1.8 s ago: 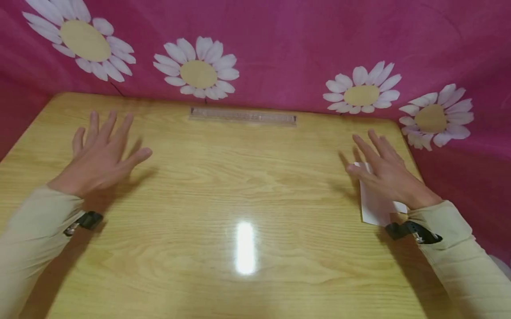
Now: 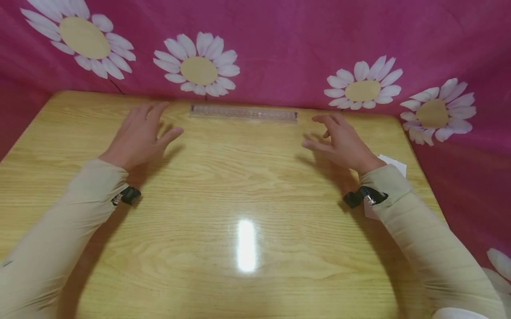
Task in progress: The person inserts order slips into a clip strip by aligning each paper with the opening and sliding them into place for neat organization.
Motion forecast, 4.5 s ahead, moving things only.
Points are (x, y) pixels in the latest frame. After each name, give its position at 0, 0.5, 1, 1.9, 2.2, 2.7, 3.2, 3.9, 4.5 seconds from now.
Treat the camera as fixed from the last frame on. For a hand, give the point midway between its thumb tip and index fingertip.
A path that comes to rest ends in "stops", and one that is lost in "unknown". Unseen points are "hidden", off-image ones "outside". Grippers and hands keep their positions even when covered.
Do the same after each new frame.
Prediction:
left hand: (183, 118) (186, 116) (192, 112) (205, 112) (210, 111) (211, 109) (199, 116) stops
right hand: (310, 134) (306, 128) (300, 124) (292, 119) (290, 117) (288, 117) (288, 117) (289, 117) (289, 122)

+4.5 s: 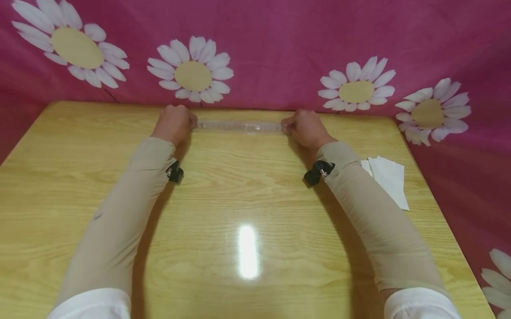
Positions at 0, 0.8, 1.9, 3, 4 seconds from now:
clear plastic clip strip: (240, 126) (239, 135) (238, 145) (237, 156) (238, 164)
left hand: (195, 126) (199, 130) (198, 139) (195, 152) (195, 161)
right hand: (285, 126) (286, 135) (286, 144) (288, 153) (291, 161)

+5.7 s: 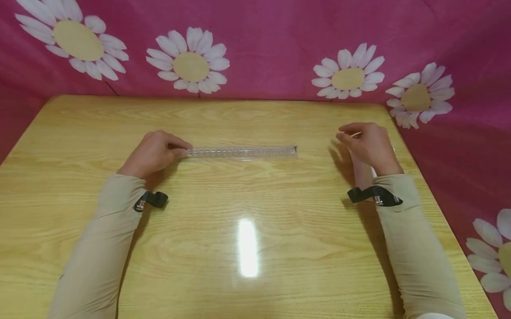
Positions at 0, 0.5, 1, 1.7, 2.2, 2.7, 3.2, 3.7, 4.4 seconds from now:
white paper order slip: (381, 165) (381, 165) (381, 165) (380, 164) (379, 163) (380, 163) (382, 159) (383, 156) (365, 142)
right hand: (337, 133) (357, 137) (376, 152) (378, 170) (376, 172) (382, 167) (385, 161) (382, 154) (364, 141)

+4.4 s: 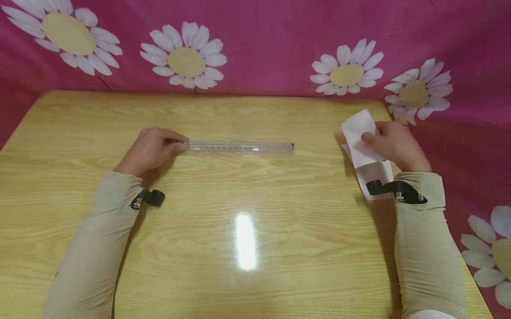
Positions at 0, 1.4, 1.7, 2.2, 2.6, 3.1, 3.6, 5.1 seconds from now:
white paper order slip: (364, 140) (342, 145) (339, 145) (331, 147) (328, 149) (323, 153) (320, 158) (309, 165)
right hand: (363, 138) (340, 137) (336, 136) (327, 141) (324, 144) (319, 148) (317, 153) (310, 162)

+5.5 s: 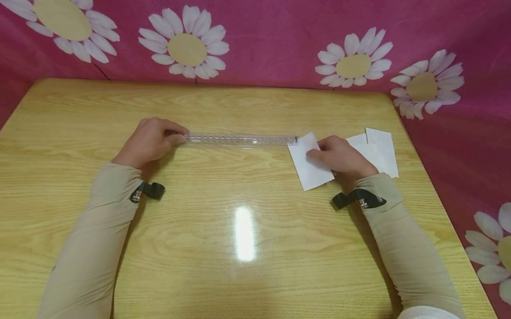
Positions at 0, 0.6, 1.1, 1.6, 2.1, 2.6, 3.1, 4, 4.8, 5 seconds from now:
white paper order slip: (310, 162) (305, 163) (302, 163) (300, 163) (299, 164) (296, 163) (294, 163) (291, 162) stops
right hand: (309, 158) (305, 161) (300, 160) (298, 161) (297, 161) (295, 162) (294, 162) (291, 161) (297, 167) (295, 166)

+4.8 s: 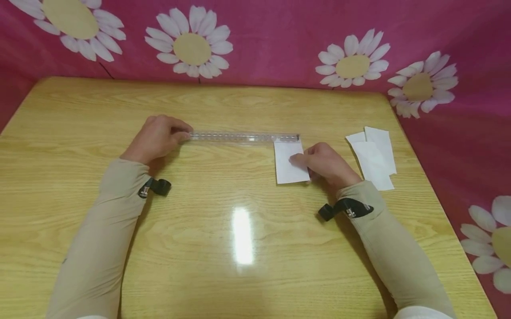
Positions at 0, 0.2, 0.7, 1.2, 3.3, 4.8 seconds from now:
white paper order slip: (291, 161) (291, 161) (291, 159) (290, 157) (278, 157) (273, 156)
right hand: (298, 164) (296, 163) (297, 157) (296, 156) (285, 155) (280, 154)

